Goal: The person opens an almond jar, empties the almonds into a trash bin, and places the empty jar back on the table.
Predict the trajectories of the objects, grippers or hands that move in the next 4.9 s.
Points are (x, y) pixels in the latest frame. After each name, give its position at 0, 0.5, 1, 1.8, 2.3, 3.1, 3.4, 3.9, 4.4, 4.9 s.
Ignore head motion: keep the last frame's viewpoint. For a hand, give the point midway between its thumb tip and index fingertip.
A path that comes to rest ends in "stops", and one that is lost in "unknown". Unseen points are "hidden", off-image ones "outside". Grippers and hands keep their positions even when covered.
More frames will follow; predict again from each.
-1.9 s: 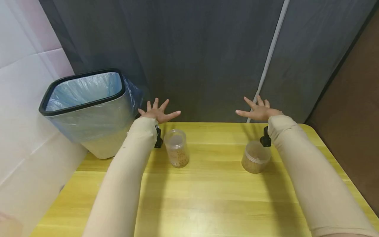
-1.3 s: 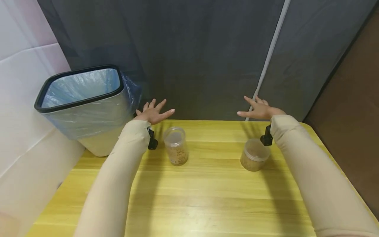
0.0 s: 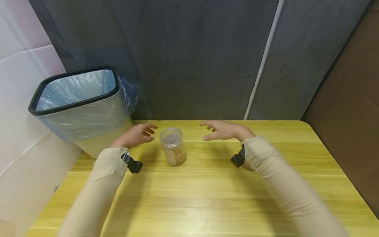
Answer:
tall clear plastic jar: (174, 148) (174, 148) (174, 148) (174, 148) (181, 144) (196, 135) (198, 134) (200, 132) (202, 134) (204, 135)
clear round jar lid: (171, 137) (171, 137) (171, 137) (172, 136) (174, 133) (181, 127) (182, 127) (183, 126) (185, 128) (187, 129)
bunch of almonds: (176, 157) (176, 157) (176, 157) (176, 157) (188, 153) (208, 143) (211, 140) (213, 139) (215, 140) (217, 141)
left hand: (148, 133) (152, 136) (162, 136) (168, 138) (169, 135) (175, 125) (177, 127) (178, 124) (179, 122) (182, 125)
right hand: (193, 131) (181, 140) (174, 142) (171, 142) (174, 138) (182, 133) (184, 132) (185, 131) (188, 133) (190, 133)

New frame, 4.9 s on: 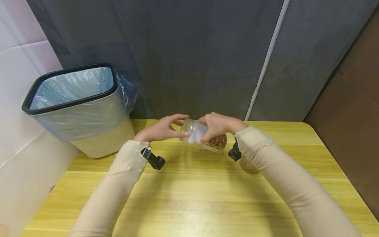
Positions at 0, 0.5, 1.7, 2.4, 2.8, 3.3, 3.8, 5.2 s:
left hand: (181, 126) (182, 128) (183, 128) (184, 132) (183, 128) (184, 133) (182, 128) (177, 132)

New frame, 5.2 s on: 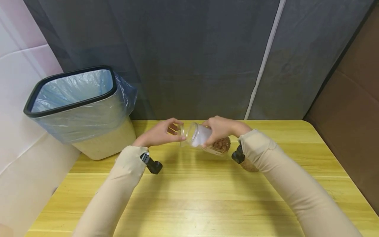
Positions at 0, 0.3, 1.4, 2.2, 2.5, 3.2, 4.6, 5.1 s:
tall clear plastic jar: (209, 139) (208, 139) (209, 140) (209, 142) (209, 143) (209, 141) (202, 117) (192, 108)
clear round jar lid: (181, 134) (178, 142) (179, 158) (176, 163) stops
bunch of almonds: (221, 145) (221, 145) (222, 147) (222, 149) (222, 149) (223, 146) (215, 123) (206, 115)
left hand: (177, 132) (173, 139) (171, 153) (165, 161) (165, 163) (165, 163) (134, 130) (120, 122)
right hand: (193, 138) (194, 137) (196, 139) (195, 141) (196, 141) (196, 139) (186, 116) (176, 108)

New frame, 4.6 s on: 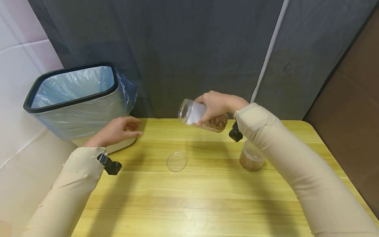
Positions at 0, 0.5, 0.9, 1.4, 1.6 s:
tall clear plastic jar: (203, 116) (193, 107) (186, 102) (178, 94) (175, 91)
bunch of almonds: (216, 122) (207, 114) (200, 108) (193, 101) (190, 98)
left hand: (135, 128) (121, 120) (112, 115) (101, 113) (97, 111)
right hand: (187, 115) (177, 107) (171, 102) (163, 94) (161, 91)

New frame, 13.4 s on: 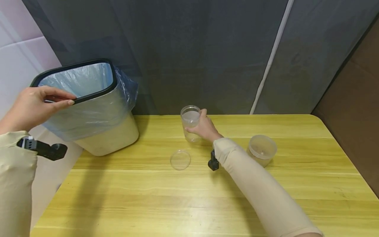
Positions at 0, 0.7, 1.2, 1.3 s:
left hand: (67, 101) (68, 102) (73, 101) (76, 101)
right hand: (184, 120) (184, 121) (192, 110) (194, 108)

